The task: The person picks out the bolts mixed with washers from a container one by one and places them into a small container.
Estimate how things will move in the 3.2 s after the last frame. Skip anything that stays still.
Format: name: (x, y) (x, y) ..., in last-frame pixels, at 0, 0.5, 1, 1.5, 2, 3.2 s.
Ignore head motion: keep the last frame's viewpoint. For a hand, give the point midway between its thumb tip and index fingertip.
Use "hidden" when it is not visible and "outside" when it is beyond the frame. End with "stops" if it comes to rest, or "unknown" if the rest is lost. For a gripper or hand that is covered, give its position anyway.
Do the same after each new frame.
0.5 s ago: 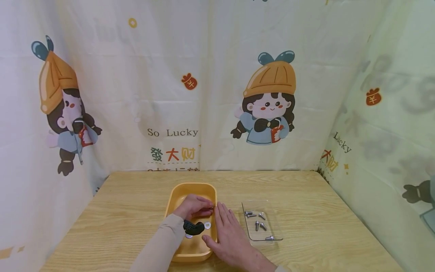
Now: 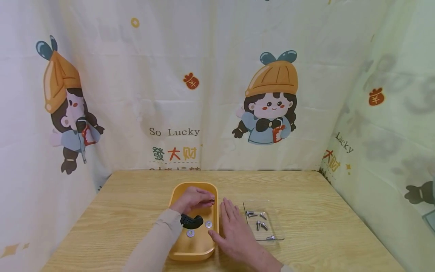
small metal bolt: (212, 202) (219, 200) (231, 201) (245, 207) (255, 211) hidden
left hand: (213, 198) (220, 196) (233, 198) (248, 203) (258, 207) (255, 207)
right hand: (215, 219) (227, 214) (242, 212) (258, 214) (264, 217) unknown

